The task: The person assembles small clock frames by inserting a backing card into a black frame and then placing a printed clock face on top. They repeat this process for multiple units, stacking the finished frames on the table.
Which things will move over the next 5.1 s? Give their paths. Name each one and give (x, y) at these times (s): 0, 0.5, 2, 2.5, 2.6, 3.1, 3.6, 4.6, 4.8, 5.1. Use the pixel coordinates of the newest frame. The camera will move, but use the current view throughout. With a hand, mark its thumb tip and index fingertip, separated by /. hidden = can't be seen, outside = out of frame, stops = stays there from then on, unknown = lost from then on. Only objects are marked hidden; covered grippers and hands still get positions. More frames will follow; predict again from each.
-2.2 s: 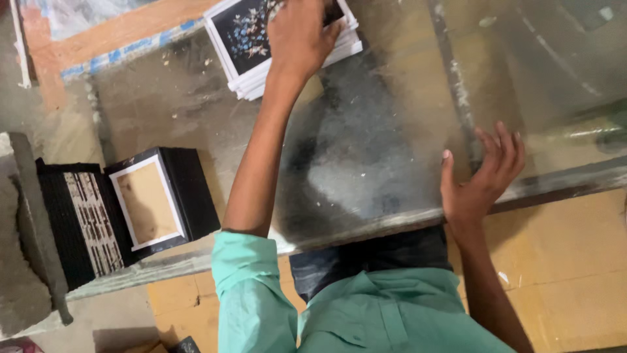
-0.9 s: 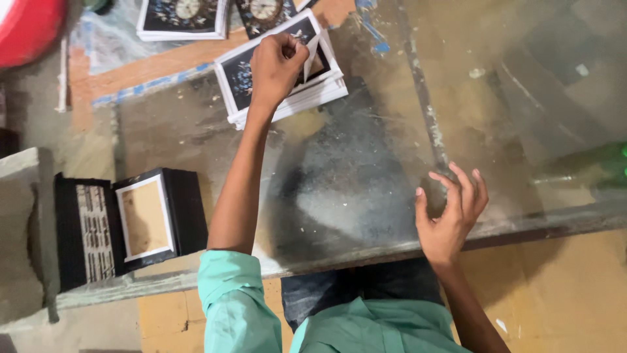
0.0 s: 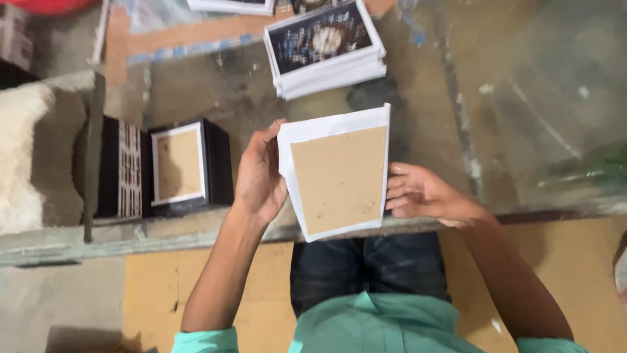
clock-print wrapped board: (336, 175) (357, 213) (348, 166) (368, 148) (359, 157) (359, 181) (357, 165) (379, 150) (380, 152) (387, 154)
left hand: (273, 127)/(291, 129) (326, 195)/(343, 155) (304, 162)/(299, 136) (335, 159)/(331, 173) (317, 156)/(327, 136) (325, 175)/(346, 158) (336, 166)/(342, 147) (381, 157)/(370, 119) (365, 163)/(346, 131) (366, 137)/(356, 111)
right hand: (399, 212)/(382, 177) (390, 201)/(385, 189) (351, 177)/(402, 124) (371, 178)/(399, 146) (381, 181)/(378, 167) (378, 164)/(373, 148) (386, 152)/(372, 138) (374, 176)/(410, 131) (382, 175)/(443, 126) (368, 176)/(373, 140)

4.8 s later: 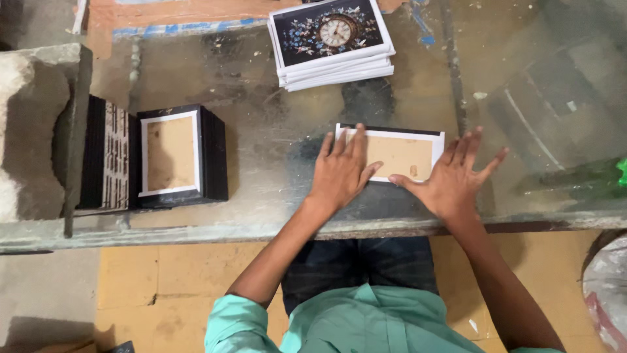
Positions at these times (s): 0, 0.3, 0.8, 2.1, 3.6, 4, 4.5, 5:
clock-print wrapped board: (390, 155) (398, 159) (397, 172) (390, 188) (370, 196) (377, 192) (405, 191) (396, 195)
left hand: (374, 167)/(355, 131) (377, 139)/(367, 111) (374, 164)/(376, 166) (363, 154)/(367, 142) (423, 124)/(437, 103) (393, 152)/(370, 162) (379, 157)/(392, 160) (378, 159)/(380, 156)
right hand: (392, 179)/(456, 131) (377, 181)/(385, 143) (411, 168)/(416, 141) (414, 150)/(406, 139) (372, 182)/(442, 133) (384, 214)/(458, 166) (453, 162)/(429, 164) (423, 164)/(417, 161)

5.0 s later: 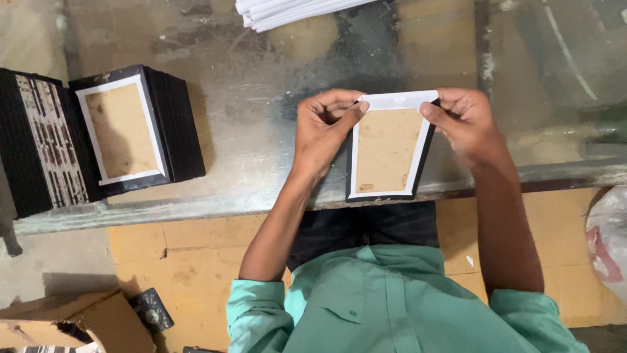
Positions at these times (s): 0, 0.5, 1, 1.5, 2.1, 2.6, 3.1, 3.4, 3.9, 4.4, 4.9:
clock-print wrapped board: (389, 147) (376, 158) (374, 152) (372, 149) (99, 159) (117, 141) stops
clock-print wrapped board: outside outside outside outside outside outside outside outside outside outside (426, 150)
left hand: (366, 107)/(369, 102) (367, 139)/(376, 113) unknown
right hand: (421, 108)/(415, 104) (384, 150)/(389, 104) (378, 148)/(387, 123) (370, 166)/(448, 103) (392, 171)/(450, 127) (396, 165)/(442, 122) (402, 159)/(441, 120) (402, 159)/(436, 124) (410, 157)/(440, 125) (420, 153)/(441, 125) (431, 168)/(430, 122)

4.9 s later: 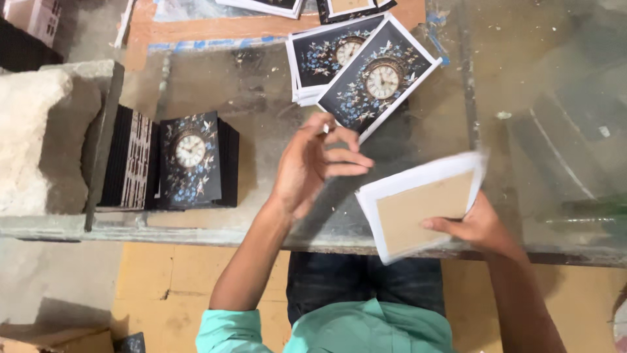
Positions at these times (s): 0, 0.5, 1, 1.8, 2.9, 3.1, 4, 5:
clock-print wrapped board: (423, 206) (402, 202) (399, 199) (355, 198) (328, 234) (335, 245) (367, 198) (390, 203)
clock-print wrapped board: (380, 78) (380, 78) (380, 78) (380, 78) (380, 78) (380, 78) (380, 78) (377, 110)
left hand: (316, 116)/(341, 121) (290, 146)/(333, 139) (226, 249)/(195, 233) (201, 254)/(183, 255) (315, 245)/(313, 196) (325, 249)/(358, 214) (343, 195)/(360, 174) (383, 155)/(370, 117)
right hand: (426, 218)/(426, 183) (420, 219)/(414, 197) (422, 209)/(429, 182) (382, 207)/(385, 174) (380, 244)/(376, 222) (363, 242)/(356, 217) (385, 188)/(383, 174) (376, 227)/(445, 179)

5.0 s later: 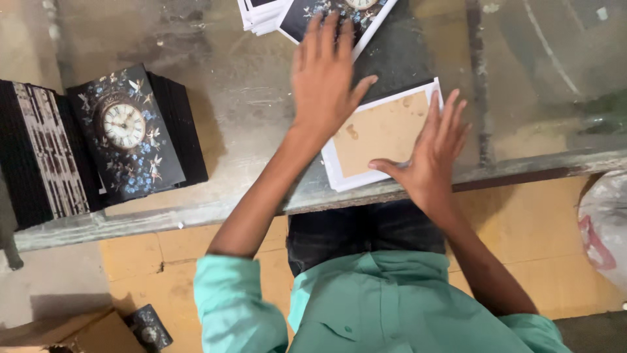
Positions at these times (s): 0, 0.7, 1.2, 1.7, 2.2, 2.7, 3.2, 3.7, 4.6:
clock-print wrapped board: (380, 135) (383, 127) (371, 154) (369, 136) (372, 134) (376, 136) (364, 143) (362, 153) (362, 158)
clock-print wrapped board: (348, 15) hidden hidden hidden hidden outside stops
left hand: (366, 76)/(343, 25) (388, 106)/(363, 111) (347, 139)/(400, 77) (340, 134)/(351, 104) (330, 131)/(330, 92) (345, 100)/(360, 104) (330, 83)/(345, 91) (342, 133)/(341, 82) (382, 68)/(416, 33)
right hand: (366, 165)/(442, 94) (371, 155)/(473, 102) (424, 154)/(423, 130) (389, 131)/(386, 112) (385, 163)/(430, 89) (416, 109)/(410, 93) (398, 93)/(389, 94) (383, 109)/(381, 96) (360, 150)/(406, 87)

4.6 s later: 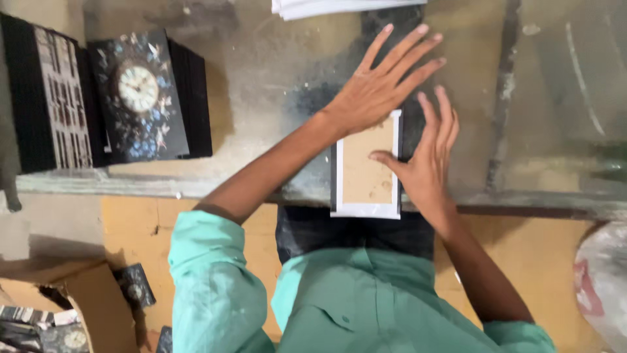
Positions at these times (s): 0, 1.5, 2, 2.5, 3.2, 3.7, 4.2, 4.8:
clock-print wrapped board: (367, 162) (389, 153) (383, 160) (373, 172) (373, 169) (359, 165) (356, 100) (54, 112)
left hand: (401, 73)/(441, 43) (351, 107)/(373, 112) (360, 126)/(367, 109) (348, 157)/(361, 132) (391, 84)/(420, 47) (403, 80)/(414, 57) (295, 123)/(305, 110) (40, 178)/(9, 166)
right hand: (367, 154)/(423, 96) (439, 112)/(427, 112) (410, 122)/(413, 104) (386, 141)/(396, 124) (374, 169)/(387, 133) (358, 182)/(425, 115) (456, 219)/(415, 224) (363, 175)/(381, 129)

